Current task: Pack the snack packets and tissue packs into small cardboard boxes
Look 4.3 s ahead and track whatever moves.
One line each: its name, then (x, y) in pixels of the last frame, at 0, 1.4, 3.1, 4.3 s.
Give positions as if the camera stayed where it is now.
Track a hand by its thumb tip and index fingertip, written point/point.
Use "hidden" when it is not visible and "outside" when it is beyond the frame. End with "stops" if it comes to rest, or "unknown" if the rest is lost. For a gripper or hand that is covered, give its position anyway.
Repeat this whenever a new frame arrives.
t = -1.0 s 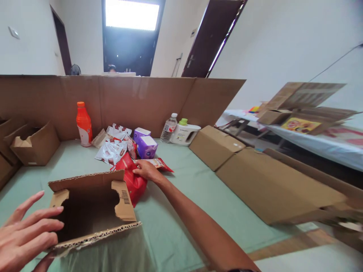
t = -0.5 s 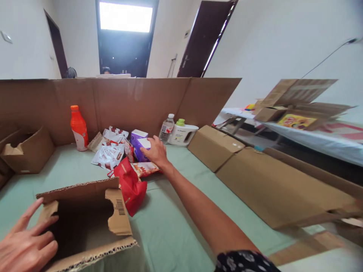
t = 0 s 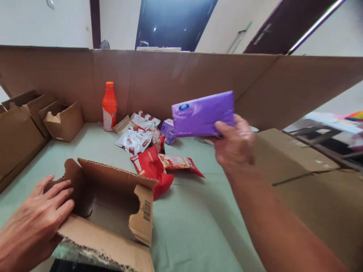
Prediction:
small cardboard box: (105, 215) (103, 195) (108, 194) (105, 184)
purple tissue pack: (203, 115) (90, 183) stops
purple tissue pack: (168, 131) (168, 131) (203, 120) (122, 186)
left hand: (52, 226)/(73, 210) (61, 212)/(74, 206) (70, 208)/(81, 198) (66, 205)/(74, 191)
right hand: (214, 123)/(216, 113) (90, 191)/(100, 175) (206, 121)/(205, 118) (146, 174)/(139, 168)

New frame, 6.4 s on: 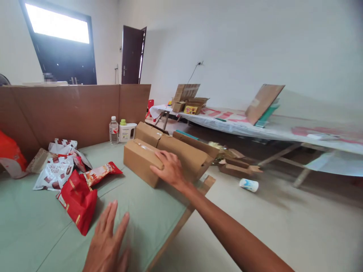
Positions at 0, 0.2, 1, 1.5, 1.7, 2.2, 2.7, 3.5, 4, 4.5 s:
small cardboard box: (143, 161) (137, 147) (142, 152) stops
small cardboard box: outside outside outside outside outside outside (9, 252) (16, 256) stops
right hand: (153, 166)/(154, 153) (140, 148)/(143, 139) unknown

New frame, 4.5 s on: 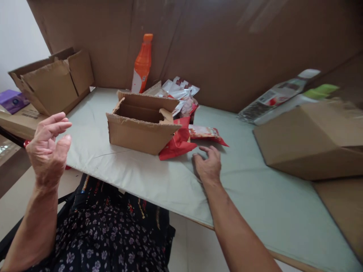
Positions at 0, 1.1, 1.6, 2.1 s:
left hand: (71, 134)/(71, 124) (81, 138)/(85, 132) (95, 137)/(100, 133) (100, 125)/(97, 117)
right hand: (194, 154)/(197, 148) (193, 152)/(194, 147) (191, 150)/(190, 146) (197, 142)/(187, 142)

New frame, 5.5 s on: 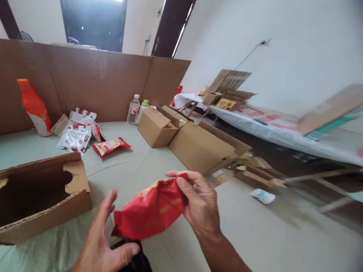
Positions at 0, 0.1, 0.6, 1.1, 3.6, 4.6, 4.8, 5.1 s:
small cardboard box: (41, 196) (41, 196) (41, 196) (41, 196) (53, 204) hidden hidden hidden
large red snack bag: (152, 209) (146, 215) (145, 233) (149, 136) (66, 200) stops
white Super Meal packet: (74, 139) (74, 139) (74, 139) (74, 139) (78, 112) (50, 198) stops
white Super Meal packet: hidden hidden hidden hidden (57, 139) (57, 139) (76, 142) (78, 142)
left hand: (135, 241)/(114, 195) (140, 245)/(124, 200) (131, 246)/(123, 259) (3, 255)/(28, 220) (9, 238)/(43, 208) unknown
right hand: (175, 176)/(173, 176) (172, 181)/(169, 181) (164, 232)/(155, 179) (145, 158)/(139, 153) (83, 127)/(84, 125) (70, 132)/(68, 138) (79, 140)/(79, 134) (79, 141)/(81, 135)

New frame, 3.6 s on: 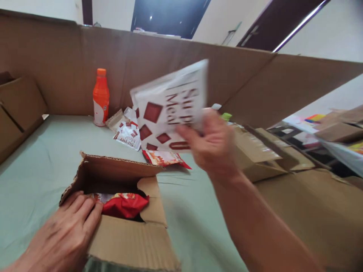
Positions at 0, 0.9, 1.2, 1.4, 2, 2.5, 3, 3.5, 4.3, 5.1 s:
small cardboard box: (118, 210) hidden hidden hidden (114, 201) (118, 198) (123, 193) (112, 190) (117, 189) (99, 185)
white Super Meal packet: (170, 108) (102, 191) (102, 191) (102, 191) (102, 191) (102, 191) (102, 191) (102, 191) hidden hidden
white Super Meal packet: (128, 135) (128, 135) (125, 135) (126, 135) (128, 136) (132, 176) (102, 184) (114, 189) hidden hidden
right hand: (169, 128)/(170, 126) (150, 130)/(140, 135) (130, 134)/(131, 128) (128, 134)/(130, 129) (129, 127)/(132, 129) (178, 179)/(165, 177) (118, 191)/(106, 190) (139, 169)/(133, 158) (148, 186)/(131, 185) (134, 232)/(122, 193)

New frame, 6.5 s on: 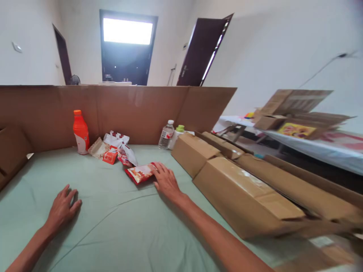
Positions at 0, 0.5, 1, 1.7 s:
red and cream snack packet: (142, 173) (107, 202) (105, 163) (105, 163)
left hand: (79, 202)/(78, 194) (85, 209)/(83, 198) (87, 209)/(84, 198) outside
right hand: (158, 182)/(150, 168) (117, 190)/(108, 191) (104, 188)/(100, 185) (104, 189)/(101, 187)

